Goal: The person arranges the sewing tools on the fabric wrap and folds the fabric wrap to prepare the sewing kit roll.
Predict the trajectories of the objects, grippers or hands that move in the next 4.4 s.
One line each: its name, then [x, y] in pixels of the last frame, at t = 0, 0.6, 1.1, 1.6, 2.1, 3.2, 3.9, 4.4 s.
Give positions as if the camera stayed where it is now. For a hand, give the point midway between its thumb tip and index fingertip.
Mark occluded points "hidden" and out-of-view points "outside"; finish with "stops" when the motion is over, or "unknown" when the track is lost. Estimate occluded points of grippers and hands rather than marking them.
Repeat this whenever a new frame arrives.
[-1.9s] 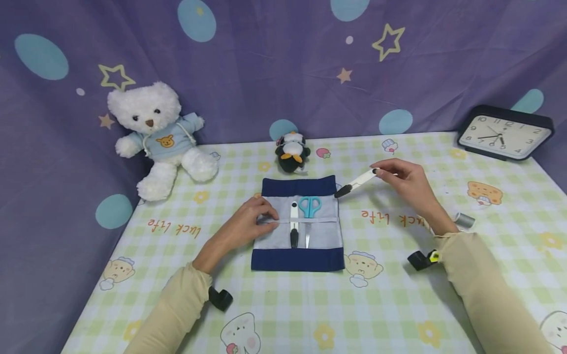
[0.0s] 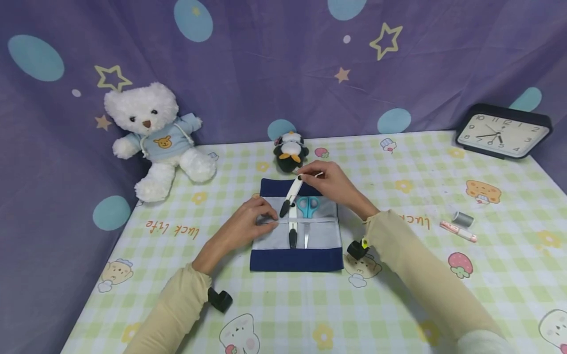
white thread snips with black cap: [291, 197] [288, 197] [287, 196] [285, 196] [283, 196] [284, 205] [283, 208] [282, 212]
right hand: [293, 175] [287, 174] [284, 173] [278, 173] [276, 173] [277, 182] [277, 186] [276, 190]

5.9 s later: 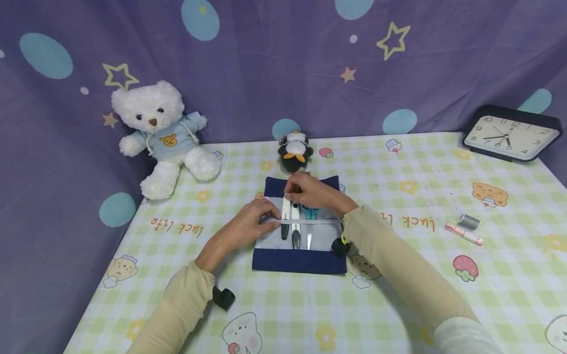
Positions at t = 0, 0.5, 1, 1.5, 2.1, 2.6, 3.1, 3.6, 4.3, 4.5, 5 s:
white thread snips with black cap: [286, 216] [286, 221] [286, 226] [285, 227] [286, 234] stops
left hand: [274, 223] [274, 223] [274, 223] [274, 223] [273, 223] [273, 223] [274, 223] [290, 219] [305, 219] [309, 220] [312, 220]
right hand: [279, 197] [279, 200] [279, 203] [278, 203] [280, 194] [301, 188] [341, 190] [404, 190] [467, 209] [470, 216] [468, 221]

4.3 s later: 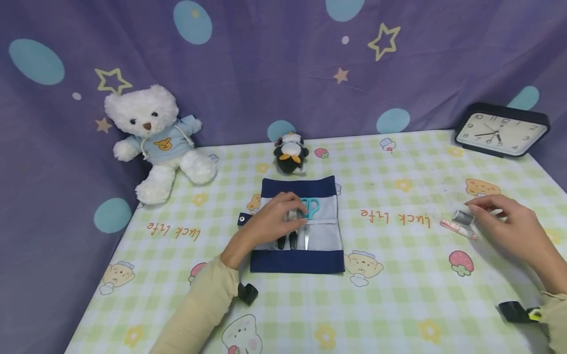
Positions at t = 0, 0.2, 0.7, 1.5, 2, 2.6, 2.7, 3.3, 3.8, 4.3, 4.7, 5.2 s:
gray thread spool: [462, 217] [462, 217] [462, 217] [461, 215] [452, 211] [426, 206] [421, 205] [390, 199] [364, 199] [343, 203] [332, 207] [328, 209]
left hand: [302, 220] [306, 220] [309, 221] stops
right hand: [461, 206] [464, 212] [462, 217] [462, 215] [452, 211] [425, 208] [419, 207] [387, 201] [360, 200] [340, 202] [328, 205] [322, 207]

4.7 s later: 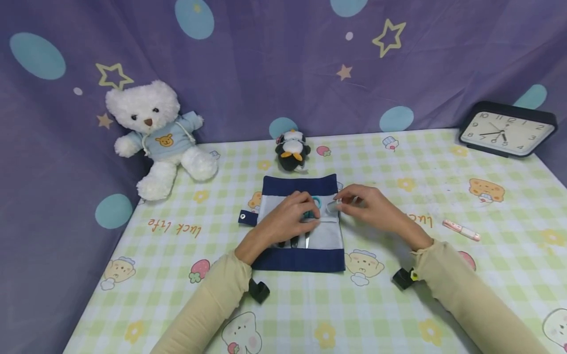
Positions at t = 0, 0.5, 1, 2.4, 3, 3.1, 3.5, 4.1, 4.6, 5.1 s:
gray thread spool: [333, 206] [329, 208] [328, 209] [327, 211] [327, 212] [327, 212] [327, 212] [327, 215] stops
right hand: [330, 204] [323, 205] [321, 207] [321, 208] [322, 207] [322, 208] [322, 208] [321, 209] [319, 212] [319, 214]

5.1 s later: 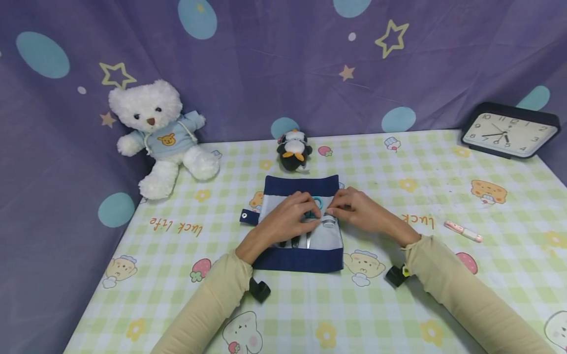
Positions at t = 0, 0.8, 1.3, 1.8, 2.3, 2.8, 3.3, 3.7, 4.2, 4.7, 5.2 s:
pink and white seam ripper: [463, 231] [463, 231] [463, 231] [463, 231] [463, 231] [463, 231] [464, 232] [463, 232] [464, 230] [459, 224] [449, 217]
left hand: [314, 221] [301, 215] [274, 213] [259, 213] [257, 215] [256, 217] stops
right hand: [320, 214] [335, 205] [366, 202] [407, 205] [442, 210] [467, 219] [473, 231] [470, 234] [473, 232] [468, 222] [458, 215]

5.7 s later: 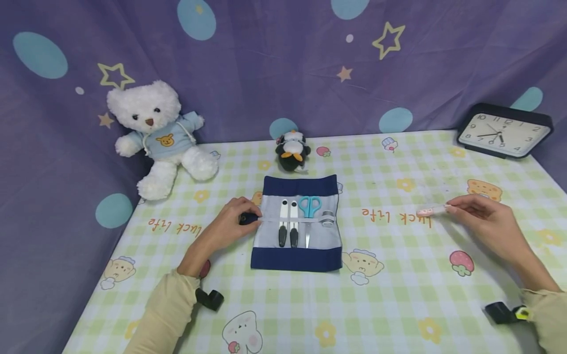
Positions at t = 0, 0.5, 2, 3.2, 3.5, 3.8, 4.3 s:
pink and white seam ripper: [435, 210] [411, 205] [341, 184] [291, 188] [283, 191] [278, 200] [272, 206]
right hand: [442, 208] [418, 198] [346, 177] [292, 179] [283, 183] [276, 189] [268, 195]

